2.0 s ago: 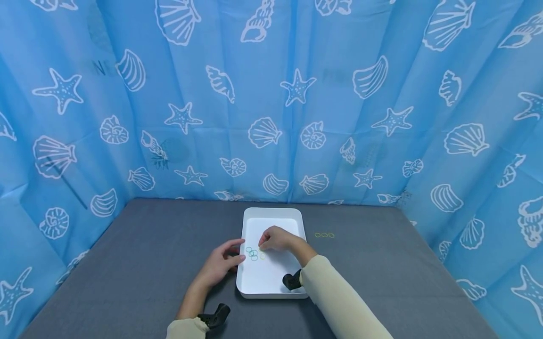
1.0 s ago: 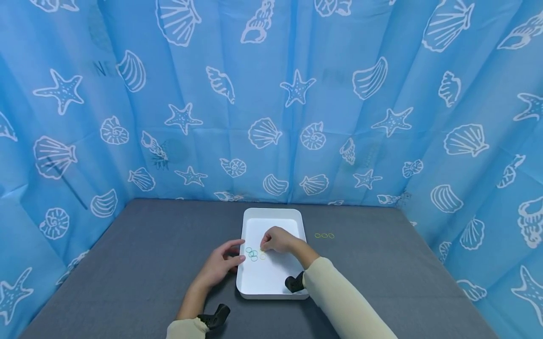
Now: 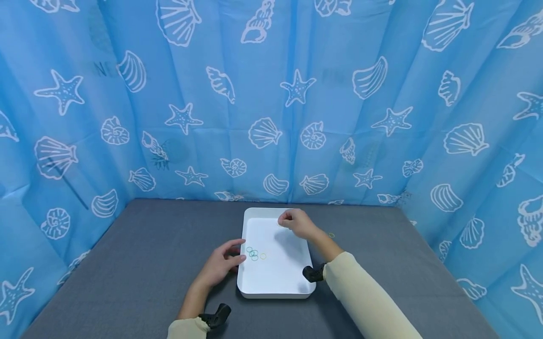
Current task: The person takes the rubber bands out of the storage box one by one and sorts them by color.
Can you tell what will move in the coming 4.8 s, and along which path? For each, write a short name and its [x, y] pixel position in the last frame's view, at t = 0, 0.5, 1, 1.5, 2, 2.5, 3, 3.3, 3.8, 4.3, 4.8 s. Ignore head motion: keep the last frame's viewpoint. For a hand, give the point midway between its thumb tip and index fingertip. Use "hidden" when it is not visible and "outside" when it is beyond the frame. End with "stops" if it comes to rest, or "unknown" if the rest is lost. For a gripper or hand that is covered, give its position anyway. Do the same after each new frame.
yellow rubber band: [279, 225] [297, 221] [310, 228] [321, 233] [330, 235] [336, 236] stops
right hand: [285, 223] [303, 218] [317, 224] [328, 231] [337, 234] [343, 235] [344, 235] [344, 235] [345, 233] [340, 228] [329, 222]

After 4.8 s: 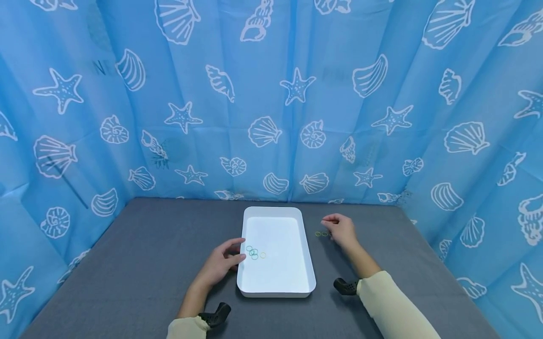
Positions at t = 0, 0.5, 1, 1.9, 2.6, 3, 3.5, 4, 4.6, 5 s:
yellow rubber band: [263, 255] [263, 255] [263, 255] [263, 255] [263, 255] [263, 255] [262, 255] [263, 253] [270, 243] [281, 229]
right hand: [328, 221] [308, 219] [288, 223] [269, 239] [267, 251] [267, 253] [267, 253] [267, 249] [276, 239] [286, 228]

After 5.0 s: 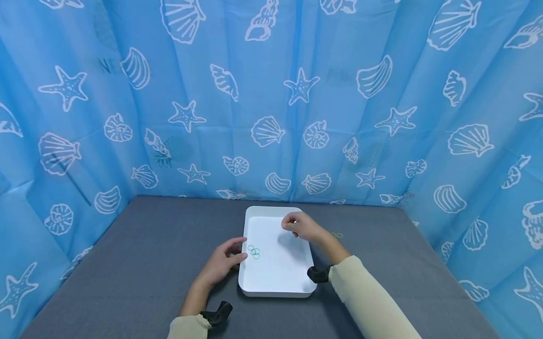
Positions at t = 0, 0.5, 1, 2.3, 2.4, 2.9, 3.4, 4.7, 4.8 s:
yellow rubber band: [283, 229] [300, 229] [316, 233] [346, 237] stops
right hand: [288, 228] [305, 227] [322, 232] [352, 238] stops

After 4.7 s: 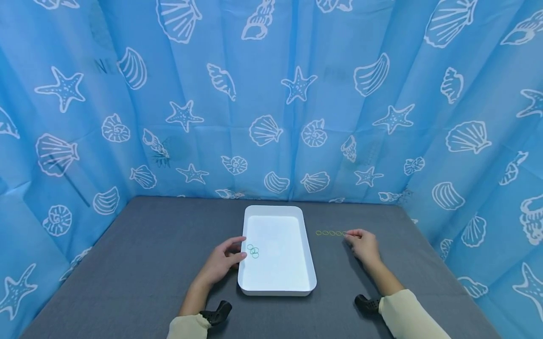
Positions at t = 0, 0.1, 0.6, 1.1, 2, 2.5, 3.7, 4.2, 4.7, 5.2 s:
right hand: [351, 235] [349, 234] [332, 227] [314, 226] [276, 234] [268, 241] [257, 247] [257, 249] unknown

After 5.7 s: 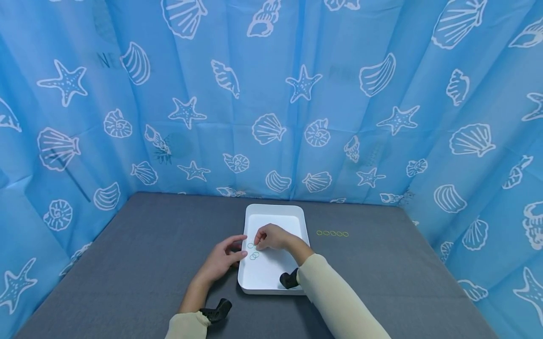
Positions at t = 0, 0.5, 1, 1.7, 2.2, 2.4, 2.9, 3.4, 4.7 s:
green rubber band: [256, 248] [255, 249] [256, 249] [261, 243] [272, 231] [281, 228] [299, 229] [316, 234] [321, 238]
right hand: [262, 247] [261, 248] [260, 248] [267, 241] [277, 230] [285, 226] [305, 226] [321, 231] [327, 237]

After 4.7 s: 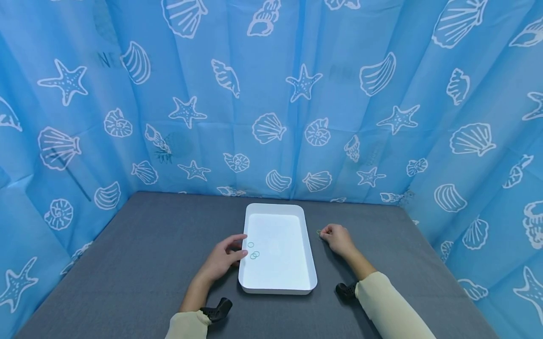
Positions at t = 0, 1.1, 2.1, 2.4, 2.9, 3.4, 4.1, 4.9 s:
right hand: [327, 236] [328, 234] [312, 219] [302, 218] [282, 223] [268, 235] [258, 249] [258, 253]

